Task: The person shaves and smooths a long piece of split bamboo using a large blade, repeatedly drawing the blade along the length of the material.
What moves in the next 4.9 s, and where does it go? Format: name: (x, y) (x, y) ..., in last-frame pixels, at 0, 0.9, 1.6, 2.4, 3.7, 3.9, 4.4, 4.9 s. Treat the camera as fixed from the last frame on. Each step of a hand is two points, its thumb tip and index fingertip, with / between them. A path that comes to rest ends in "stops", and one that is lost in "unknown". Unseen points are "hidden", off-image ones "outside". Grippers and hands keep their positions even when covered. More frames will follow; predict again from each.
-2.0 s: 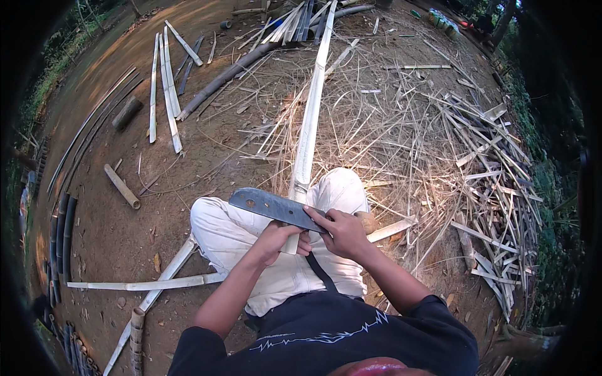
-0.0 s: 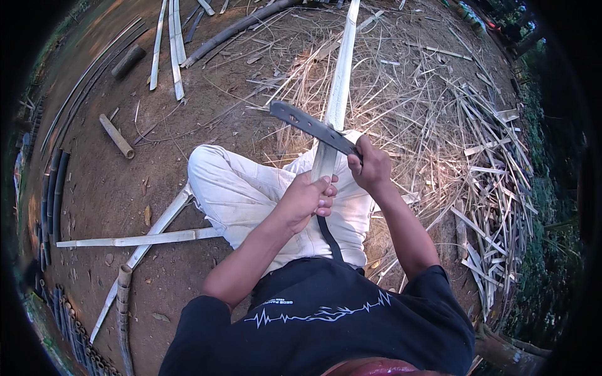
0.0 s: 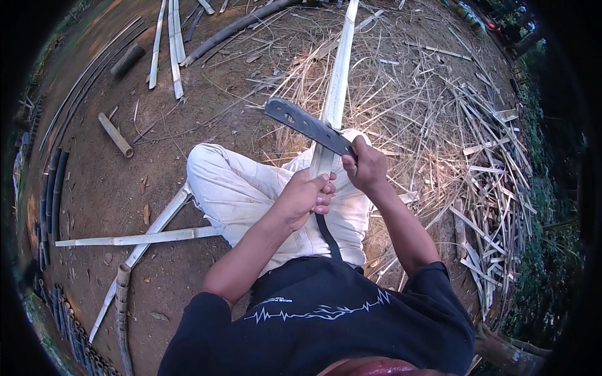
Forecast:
large steel machete with holes in the blade: (317, 131) (305, 135) (312, 164) (322, 167) (333, 93) (378, 83) (395, 191) (425, 186)
long split bamboo strip: (336, 97) (330, 85) (340, 60) (336, 72) (303, 114) (300, 112) (302, 85) (316, 87)
left hand: (327, 175)/(332, 177) (322, 168)/(328, 169) (310, 179)/(319, 182) (309, 192)/(317, 198) (265, 249)/(272, 255) (245, 265)/(253, 272) (239, 248)/(247, 257) (256, 243)/(265, 252)
right hand: (331, 162)/(352, 155) (327, 168)/(351, 157) (326, 186)/(353, 170) (341, 173)/(367, 160) (344, 109)/(362, 108) (379, 87)/(389, 103) (393, 199)/(397, 207) (268, 195)/(273, 167)

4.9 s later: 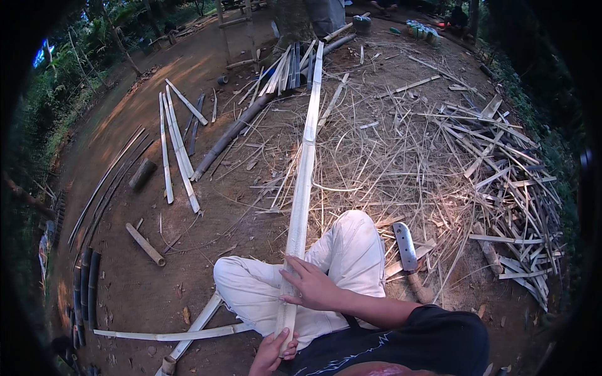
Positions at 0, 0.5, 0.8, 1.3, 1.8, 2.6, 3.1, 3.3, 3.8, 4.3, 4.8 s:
long split bamboo strip: (303, 188) (301, 189) (298, 182) (288, 189) (273, 166) (155, 66) (185, 221) (206, 218) (254, 224) (273, 236) (272, 262)
left hand: (285, 331)/(295, 337) (280, 329)/(291, 336) (282, 348)/(277, 346) (268, 374)/(257, 369) (263, 354)/(248, 350) (151, 266)/(150, 198) unknown
right hand: (285, 292)/(284, 268) (291, 289)/(292, 285) (305, 198)/(299, 208) (264, 246)/(275, 251) (231, 211)/(248, 211) (197, 144)/(209, 128) (216, 187)/(217, 187) (210, 196)/(213, 192) (247, 238)/(247, 230) (266, 252)/(267, 246) (361, 211)/(371, 192)

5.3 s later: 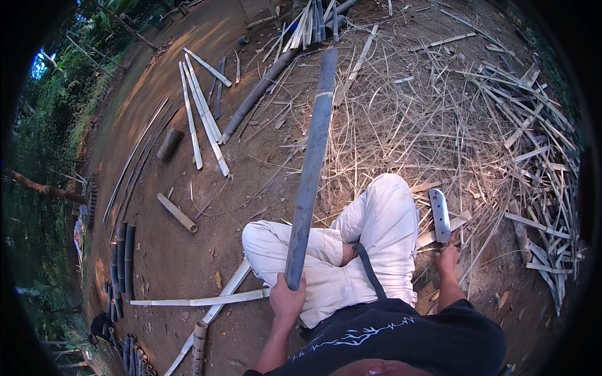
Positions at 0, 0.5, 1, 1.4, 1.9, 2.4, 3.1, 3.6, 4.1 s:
large steel machete with holes in the blade: (442, 226) (347, 217) (333, 176) (343, 126) (348, 121) (326, 149) (324, 189) (329, 152) (331, 140)
long split bamboo strip: (303, 216) (312, 232) (320, 237) (325, 228) (321, 229) (319, 231) (314, 236) (322, 242) (321, 243)
left hand: (305, 277)/(289, 284) (313, 278)/(300, 285) (313, 304)/(307, 305) (313, 308)/(310, 312) (307, 309)/(302, 315) (303, 318)/(299, 321) (297, 313)/(301, 329) (308, 325)/(303, 336) (308, 327)/(300, 334)
right hand: (438, 256)/(449, 245) (382, 232)/(390, 225) (382, 170)/(389, 165) (389, 134)/(400, 129) (389, 139)/(399, 135) (376, 138)/(381, 131) (373, 187)/(381, 183) (374, 144)/(381, 135) (375, 146)/(383, 138)

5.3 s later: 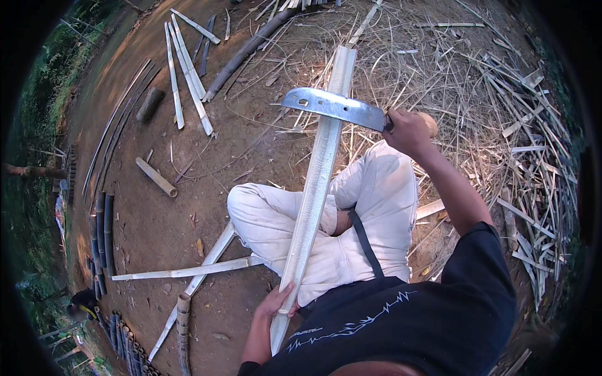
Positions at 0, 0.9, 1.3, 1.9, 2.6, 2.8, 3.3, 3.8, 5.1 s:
large steel machete with holes in the blade: (350, 111) (366, 84) (373, 110) (433, 214) (440, 209) (444, 212) (423, 173) (322, 174) (337, 65)
long split bamboo strip: (311, 209) (311, 213) (310, 212) (268, 231) (275, 269) (274, 269) (296, 231) (309, 224) (311, 221)
left hand: (291, 283)/(297, 298) (298, 303)/(297, 308) (295, 296)/(293, 305) (277, 248)/(260, 252) (278, 314)/(263, 315) (277, 310)/(271, 318) (298, 278)/(290, 294) (301, 281)/(291, 294) (296, 306)/(285, 317)
right hand: (386, 132)/(392, 126) (396, 97)/(401, 92) (398, 127)/(406, 125) (424, 236)/(429, 242) (428, 226)/(439, 235) (434, 227)/(444, 237) (418, 205)/(429, 209) (358, 188)/(363, 179) (362, 54)/(368, 51)

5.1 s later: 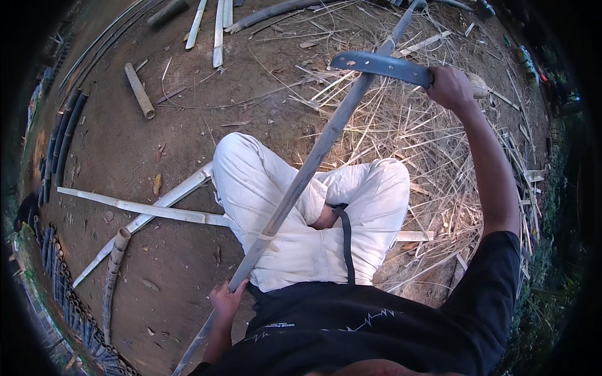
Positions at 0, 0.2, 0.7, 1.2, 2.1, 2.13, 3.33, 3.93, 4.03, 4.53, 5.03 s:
large steel machete with holes in the blade: (397, 70) (471, 47) (400, 232) (395, 245) stops
long split bamboo strip: (290, 199) (288, 206) (253, 134) (317, 135) (215, 215) (208, 221) (216, 129) (222, 131) (220, 137) (212, 104) outside
left hand: (245, 282)/(230, 289) (239, 285)/(225, 290) (223, 218)/(219, 234) (375, 54)/(368, 73) (214, 286)/(191, 276) (213, 283)/(189, 276) (220, 69)/(226, 84) (213, 300)/(208, 298) (233, 301)/(220, 299) (241, 279)/(228, 278) outside
right hand: (430, 79)/(434, 79) (472, 65)/(481, 75) (383, 250)/(389, 255) (389, 231)/(395, 225) (244, 128)/(237, 137) (238, 123)/(230, 132) (229, 247)/(233, 239) (214, 251)/(220, 238) (214, 251)/(219, 237) (200, 207)/(218, 191) (284, 186)/(286, 178)

